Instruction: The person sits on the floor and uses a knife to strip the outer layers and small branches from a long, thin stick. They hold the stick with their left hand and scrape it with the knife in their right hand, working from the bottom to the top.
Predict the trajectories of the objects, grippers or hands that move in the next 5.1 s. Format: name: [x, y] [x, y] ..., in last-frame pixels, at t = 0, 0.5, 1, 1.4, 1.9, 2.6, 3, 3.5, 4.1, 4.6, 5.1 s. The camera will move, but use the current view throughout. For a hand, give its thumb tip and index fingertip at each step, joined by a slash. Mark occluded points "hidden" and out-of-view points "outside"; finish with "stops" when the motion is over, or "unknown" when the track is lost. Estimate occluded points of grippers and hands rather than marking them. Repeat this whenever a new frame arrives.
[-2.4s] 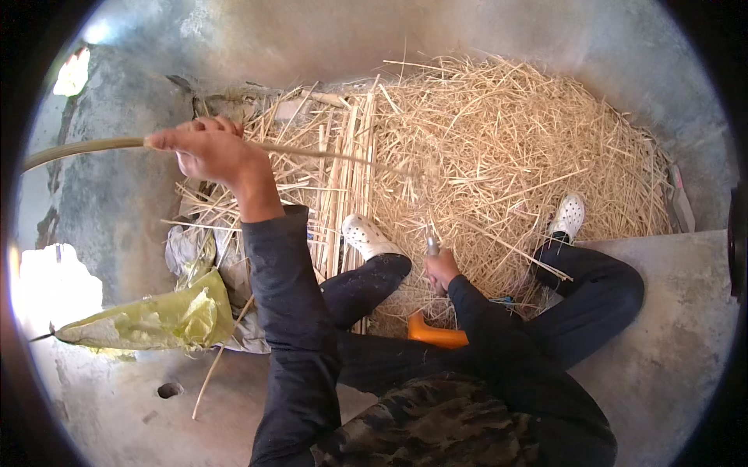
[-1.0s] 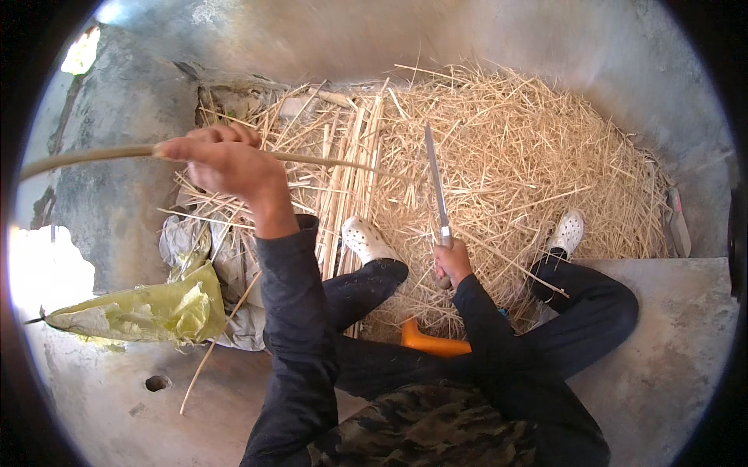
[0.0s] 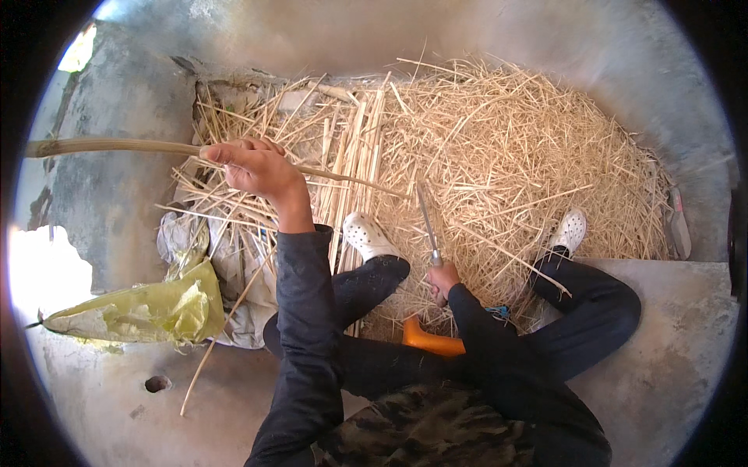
long thin wooden stick: [257, 159] [269, 158] [260, 154] [258, 149] [259, 142] [254, 147] [254, 166] [259, 163] [257, 170] [247, 167] [255, 169]
long steel machete: [430, 233] [422, 239] [418, 222] [426, 237] [428, 184] [412, 195] [446, 198] [426, 232] [422, 246] [424, 217] [462, 154]
left hand: [202, 157]/[250, 161] [213, 150]/[260, 160] [208, 145]/[254, 157] [201, 136]/[242, 143] [207, 129]/[247, 138] [201, 132]/[241, 128] [203, 153]/[239, 146] [204, 149]/[218, 150] [208, 152]/[223, 151] [164, 164]/[191, 147] [195, 157]/[233, 157]
right hand: [428, 271]/[431, 277] [423, 270]/[425, 273] [419, 266]/[425, 268] [426, 278]/[429, 279] [431, 252]/[434, 252] [414, 253]/[419, 257] [438, 250]/[440, 254] [431, 269]/[438, 271] [428, 283]/[434, 286] [427, 269]/[432, 272] [441, 228]/[448, 229]

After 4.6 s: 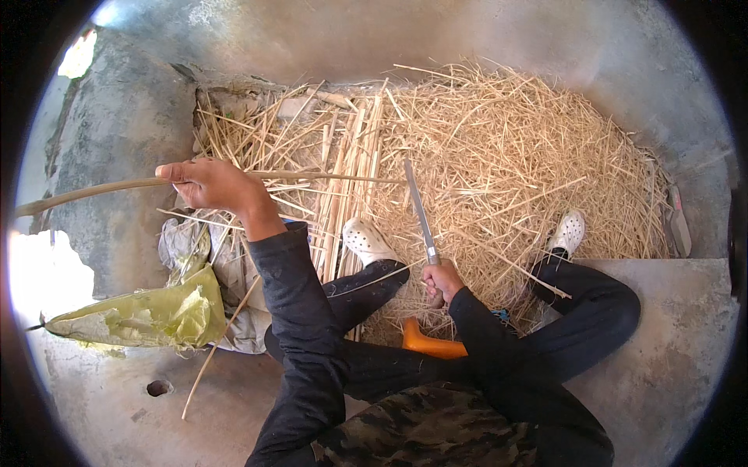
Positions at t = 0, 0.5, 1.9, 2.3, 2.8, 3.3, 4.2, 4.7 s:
long thin wooden stick: [245, 175] [254, 177] [250, 169] [249, 180] [241, 183] [250, 173] [247, 240] [303, 277]
long steel machete: [422, 222] [457, 159] [424, 220] [421, 226] [416, 235] [417, 235] [428, 213] [348, 216]
left hand: [165, 173]/[191, 155] [195, 165]/[232, 166] [198, 153]/[220, 150] [195, 164]/[214, 159] [194, 172]/[230, 176] [201, 161]/[234, 152] [145, 317]/[184, 287] [182, 365]/[220, 342]
right hand: [425, 273]/[430, 276] [438, 232]/[444, 233] [426, 268]/[430, 270] [423, 274]/[426, 279] [420, 265]/[424, 271] [420, 276]/[420, 283] [426, 285]/[434, 281] [425, 280]/[435, 268]

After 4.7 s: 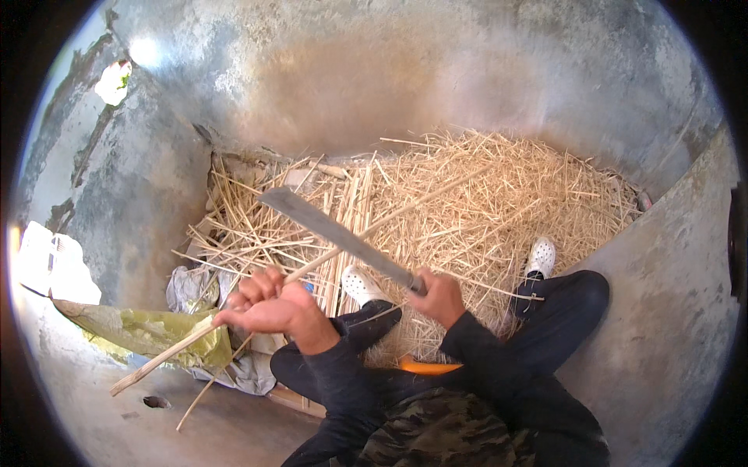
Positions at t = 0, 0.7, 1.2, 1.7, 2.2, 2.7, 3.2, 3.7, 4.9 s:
long thin wooden stick: [318, 262] [330, 275] [322, 293] [299, 302] [305, 269] [301, 267] [308, 276] [309, 303] [338, 301]
long steel machete: [348, 242] [433, 180] [473, 186] [417, 211] [462, 235] [431, 260] [405, 249] [363, 233] [445, 176]
left hand: [209, 324]/[247, 307] [220, 346]/[263, 325] [181, 359]/[225, 346] [152, 382]/[186, 373] [156, 364]/[183, 355] [167, 375]/[198, 364] [180, 399]/[216, 373] [205, 422]/[241, 386] [208, 419]/[253, 390]
right hand: [409, 289]/[417, 281] [453, 245]/[456, 241] [489, 237]/[492, 237] [462, 257]/[470, 252] [458, 267]/[463, 270] [437, 307]/[437, 297] [432, 317]/[443, 310] [409, 293]/[417, 284] [471, 241]/[475, 238]

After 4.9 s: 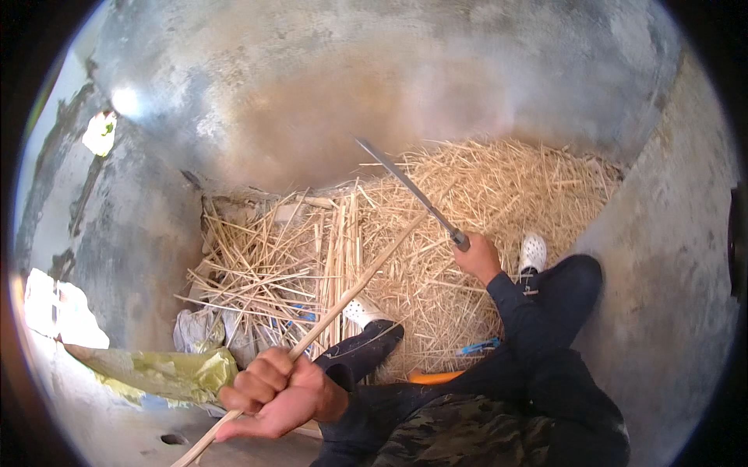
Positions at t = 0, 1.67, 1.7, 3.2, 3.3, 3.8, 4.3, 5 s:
long thin wooden stick: [324, 323] [422, 270] [419, 270] [422, 274] [424, 276] [393, 238] [381, 250] [390, 253]
long steel machete: [418, 195] [450, 173] [443, 174] [399, 189] [405, 176] [462, 107] [346, 247] [350, 278]
left hand: [217, 441]/[255, 411] [401, 340]/[395, 334] [402, 322]/[397, 315] [415, 343]/[415, 360] [412, 343]/[416, 360] [379, 295]/[390, 320] [371, 292]/[381, 315] [381, 289]/[390, 310]
right hand: [453, 253]/[457, 250] [427, 240]/[434, 249] [429, 241]/[437, 252] [459, 209]/[476, 209] [462, 191]/[479, 194] [495, 159]/[500, 176] [427, 271]/[455, 259] [425, 284]/[450, 260]

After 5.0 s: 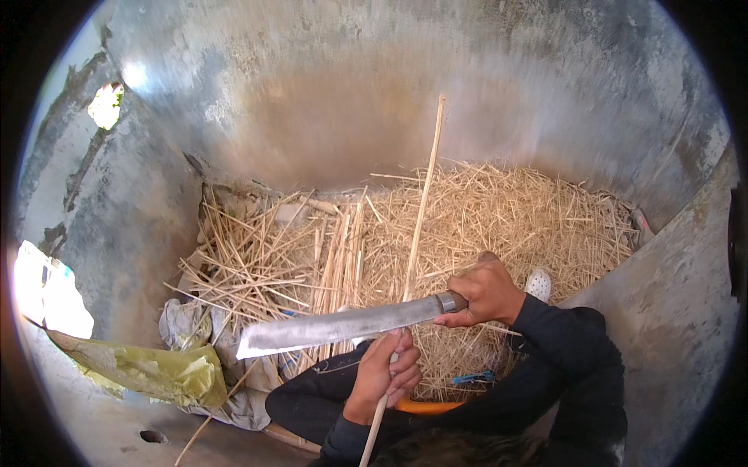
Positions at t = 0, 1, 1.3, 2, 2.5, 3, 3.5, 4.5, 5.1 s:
long thin wooden stick: [408, 290] [446, 315] [436, 306] [400, 273] [387, 276] [381, 281] [362, 285] [357, 298] [359, 262]
long steel machete: [365, 321] [455, 165] [562, 144] [520, 224] [517, 237] stops
blue utility knife: [473, 377] [473, 377] [473, 377] [473, 377] [473, 377] [473, 377] [473, 377] [473, 377] [461, 365]
left hand: [394, 326]/[400, 351] [420, 361]/[421, 383] [401, 391]/[411, 413] [400, 326]/[398, 312] [389, 330]/[382, 299] [387, 333]/[376, 302] [354, 315]/[363, 293] [348, 311]/[365, 308] [355, 280]/[362, 285]
right hand: [439, 323]/[468, 299] [490, 196]/[502, 205] [560, 161]/[561, 178] [524, 232]/[526, 234] [438, 321]/[444, 324] [452, 385]/[452, 379] [453, 377]/[454, 374] [455, 358]/[461, 349] [471, 372]/[474, 372]

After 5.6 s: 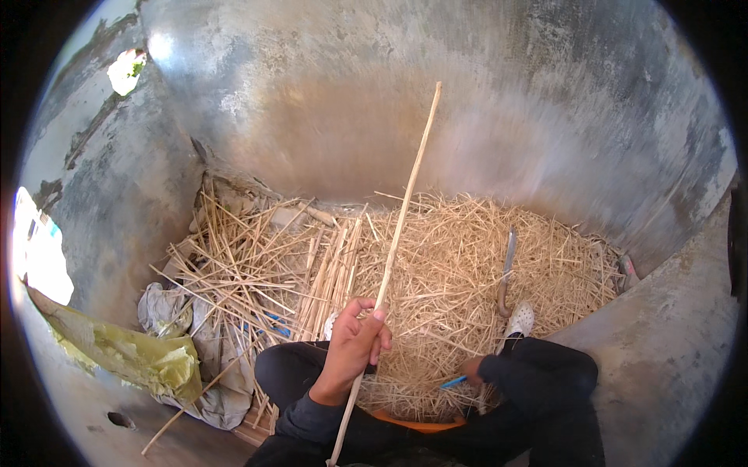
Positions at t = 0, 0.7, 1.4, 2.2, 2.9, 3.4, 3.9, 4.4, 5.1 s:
long thin wooden stick: [386, 280] [410, 248] [405, 260] [421, 288] [452, 315] [436, 308] [455, 324] [432, 297] [443, 303]
blue utility knife: [456, 381] [558, 226] [474, 197] [490, 244] [522, 234] [560, 276] [545, 222] [556, 266] [537, 234]
left hand: [381, 309]/[382, 305] [417, 252]/[424, 239] [404, 269]/[407, 254] [421, 315]/[424, 298] [441, 360]/[440, 335] [434, 341]/[428, 314] [431, 373]/[428, 343] [421, 344]/[416, 314] [428, 353]/[422, 323]
right hand: [472, 382]/[474, 381] [536, 232]/[509, 211] [467, 233]/[469, 239] [431, 281]/[462, 272] [482, 238]/[495, 246] [445, 310]/[468, 299] [471, 251]/[488, 264] [443, 306]/[459, 296] [463, 257]/[483, 268]

